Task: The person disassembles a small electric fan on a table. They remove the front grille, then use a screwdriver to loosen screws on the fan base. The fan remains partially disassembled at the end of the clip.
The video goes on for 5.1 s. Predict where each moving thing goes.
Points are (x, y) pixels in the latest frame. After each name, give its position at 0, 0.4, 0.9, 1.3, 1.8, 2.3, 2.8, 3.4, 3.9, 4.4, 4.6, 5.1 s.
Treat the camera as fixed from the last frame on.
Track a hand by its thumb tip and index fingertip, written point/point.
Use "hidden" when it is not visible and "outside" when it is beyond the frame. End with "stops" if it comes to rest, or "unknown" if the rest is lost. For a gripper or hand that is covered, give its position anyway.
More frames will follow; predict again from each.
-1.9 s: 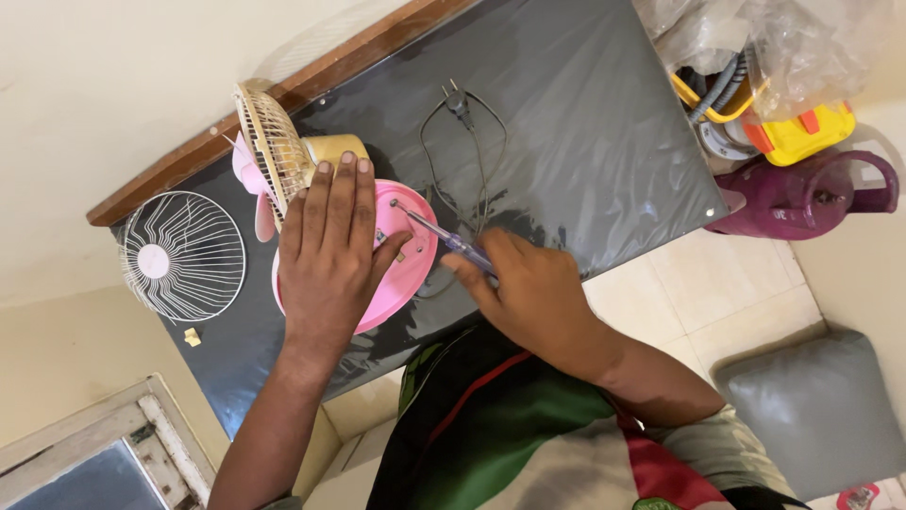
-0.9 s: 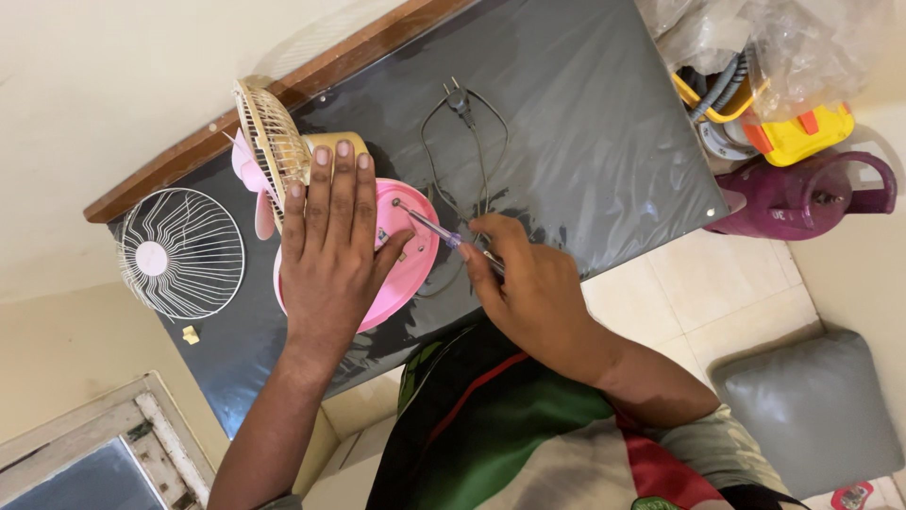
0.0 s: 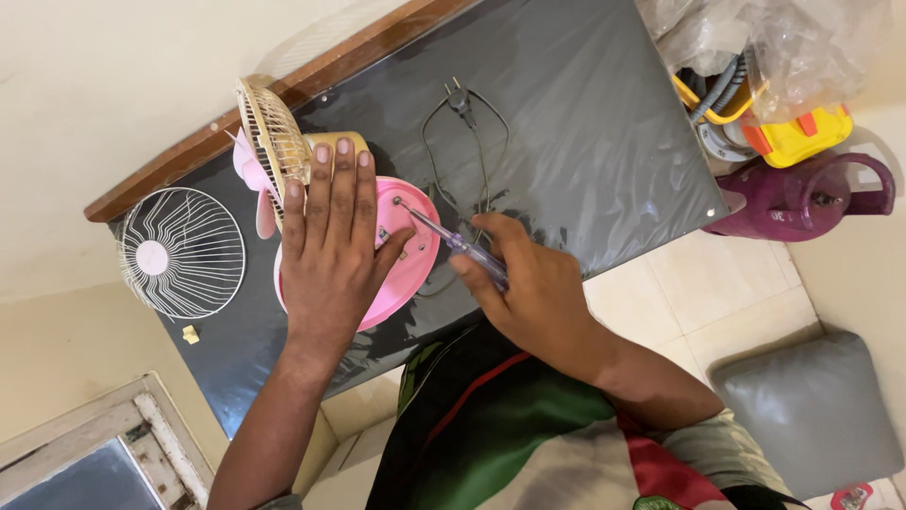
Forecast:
left hand: (413, 228)/(360, 157) (412, 230)/(362, 158) (413, 229)/(362, 157) (413, 230)/(363, 155) (413, 228)/(363, 155) (415, 227)/(364, 155) (413, 225)/(365, 156) (414, 227)/(366, 157) (413, 228)/(365, 156) (415, 226)/(365, 156) (415, 227)/(368, 157) (394, 229)/(403, 195)
right hand: (466, 258)/(483, 218) (468, 257)/(491, 206) (469, 250)/(484, 218) (466, 254)/(486, 210) (465, 258)/(481, 213) (466, 257)/(489, 207) (465, 254)/(492, 202) (467, 258)/(490, 206) (468, 253)/(485, 202) (467, 245)/(481, 203) (467, 244)/(481, 207) (470, 243)/(477, 215)

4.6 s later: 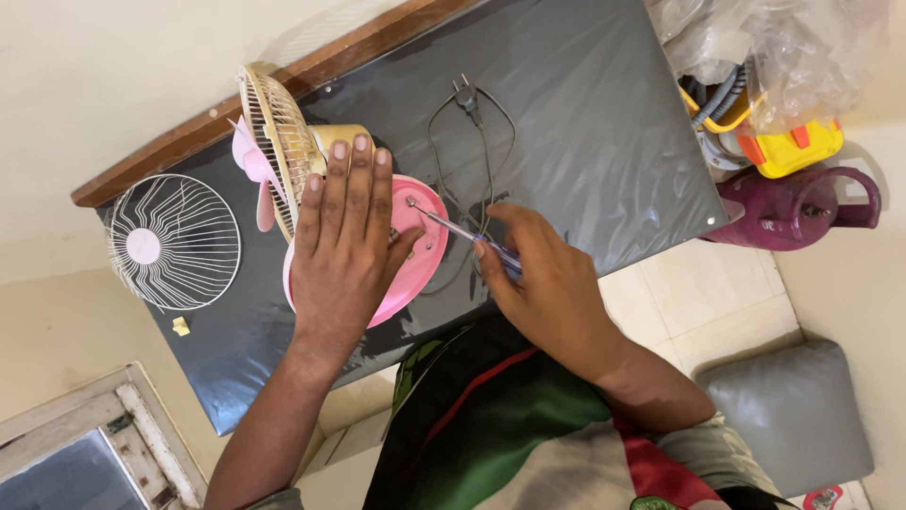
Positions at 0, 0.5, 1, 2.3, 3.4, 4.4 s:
small pink and cream electric fan: (341, 207) (342, 205) (342, 208) (338, 207) (305, 213) (263, 221)
purple-handled screwdriver: (470, 238) (472, 238) (480, 248) (561, 138) (433, 310) (279, 303)
left hand: (423, 227)/(379, 154) (402, 229)/(413, 194) (401, 226)/(405, 197) (399, 230)/(410, 188) (388, 227)/(394, 186) (346, 204)/(343, 190)
right hand: (479, 246)/(494, 209) (482, 246)/(489, 217) (500, 256)/(497, 237) (555, 146)/(565, 144) (432, 318)/(418, 305) (281, 310)/(284, 298)

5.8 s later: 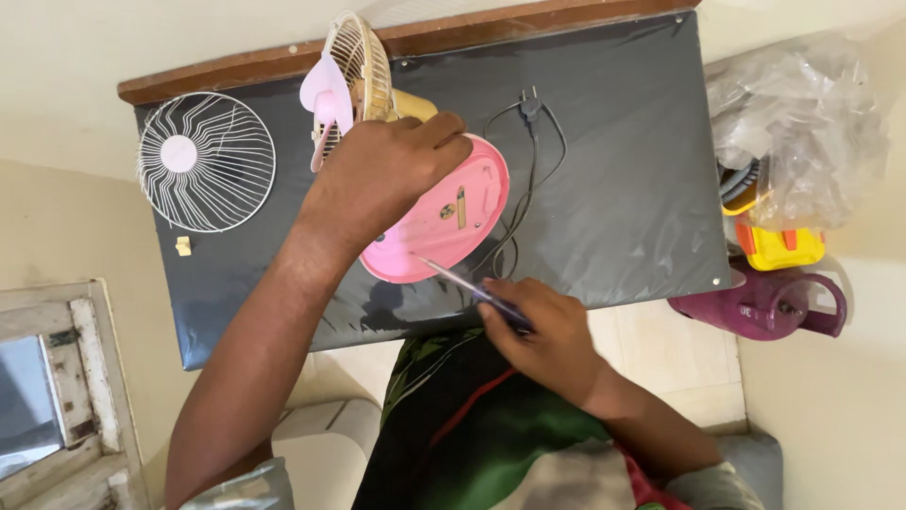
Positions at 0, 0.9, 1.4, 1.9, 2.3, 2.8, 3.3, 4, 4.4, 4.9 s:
purple-handled screwdriver: (474, 290) (438, 278) (440, 276) (437, 278) (435, 278) (441, 279) (439, 277) (434, 277) (440, 293) (447, 283)
right hand: (483, 306)/(489, 280) (449, 300)/(452, 276) (448, 296)/(455, 274) (441, 299)/(450, 275) (437, 305)/(442, 272) (453, 304)/(461, 271) (448, 294)/(454, 270) (466, 311)/(451, 289) (460, 319)/(466, 290) (461, 302)/(469, 283)

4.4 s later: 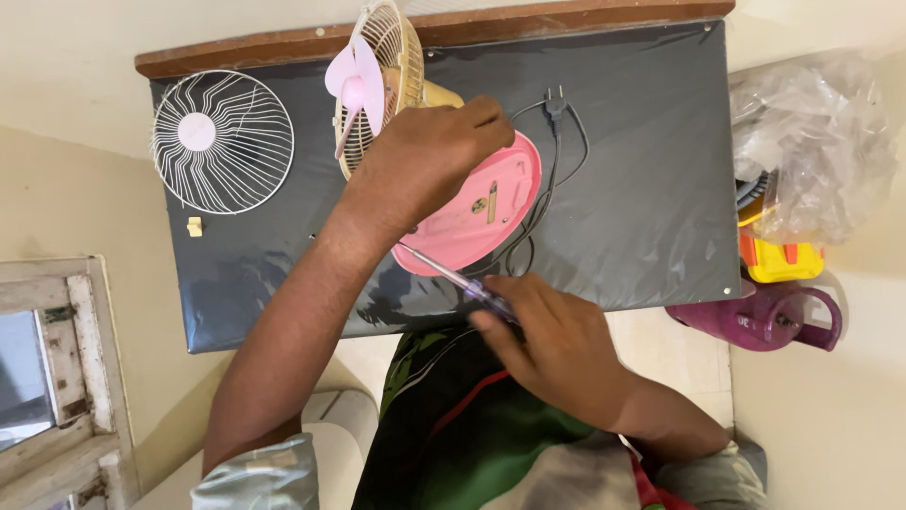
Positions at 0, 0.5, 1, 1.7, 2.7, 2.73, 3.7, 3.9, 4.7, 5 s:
right hand: (487, 314)/(496, 285) (489, 297)/(498, 278) (484, 293)/(493, 275) (484, 293)/(492, 276) (473, 300)/(488, 275) (470, 302)/(487, 273) (472, 297)/(489, 277) (470, 301)/(481, 285) (461, 315)/(488, 262) (475, 294)/(498, 256)

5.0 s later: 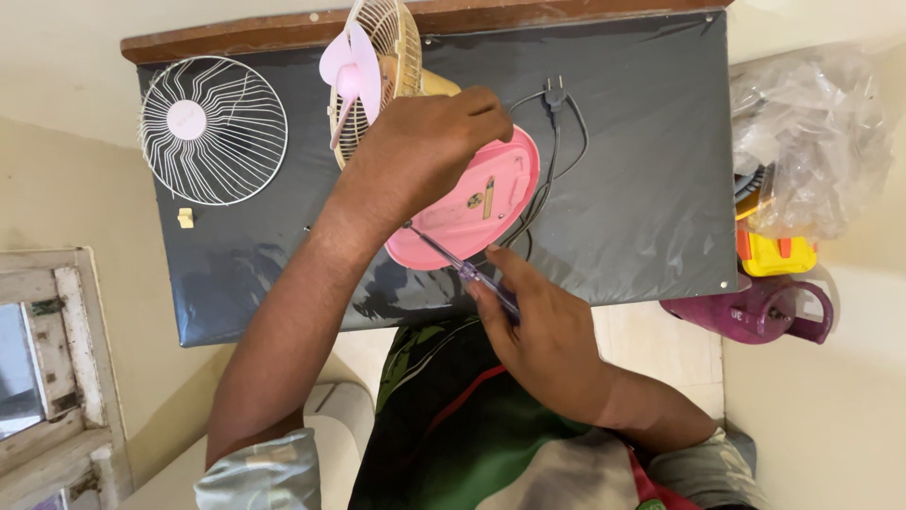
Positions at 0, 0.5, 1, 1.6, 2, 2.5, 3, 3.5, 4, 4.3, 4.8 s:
purple-handled screwdriver: (464, 269) (465, 268) (465, 268) (467, 269) (468, 267) (457, 257) (445, 254) hidden hidden hidden hidden
right hand: (473, 289)/(497, 251) (472, 290)/(494, 244) (474, 289)/(485, 246) (475, 288)/(492, 240) (469, 286)/(483, 245) (451, 270)/(472, 262) (439, 264)/(458, 259) (423, 249)/(429, 228) (422, 242)/(429, 218) (421, 244)/(413, 219) (430, 246)/(414, 220)

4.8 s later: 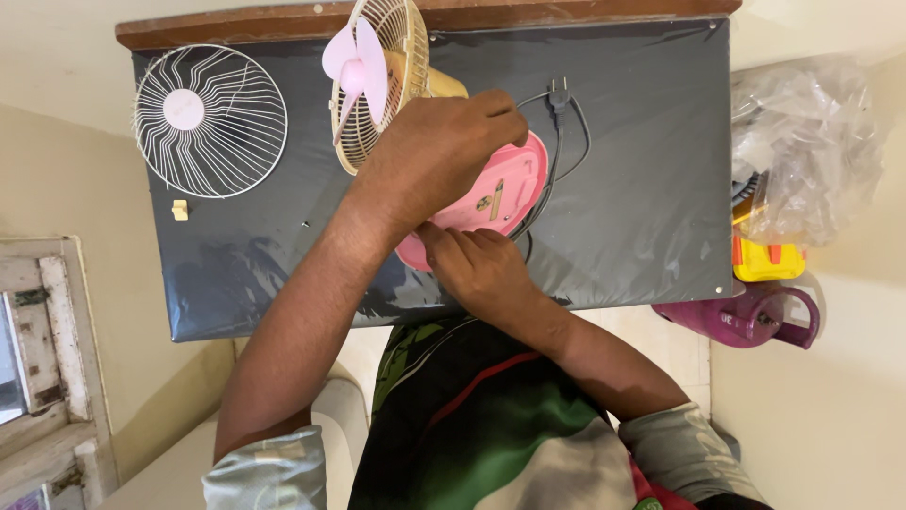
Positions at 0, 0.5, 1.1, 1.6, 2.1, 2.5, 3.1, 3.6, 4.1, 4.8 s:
right hand: (437, 242)/(423, 216) (434, 242)/(421, 216) (432, 238)/(422, 220) (418, 239)/(423, 220) (419, 243)/(423, 224) (436, 238)/(422, 222) (429, 232)/(422, 224) (423, 237)/(423, 226) (428, 236)/(425, 226) (434, 234)/(420, 224)

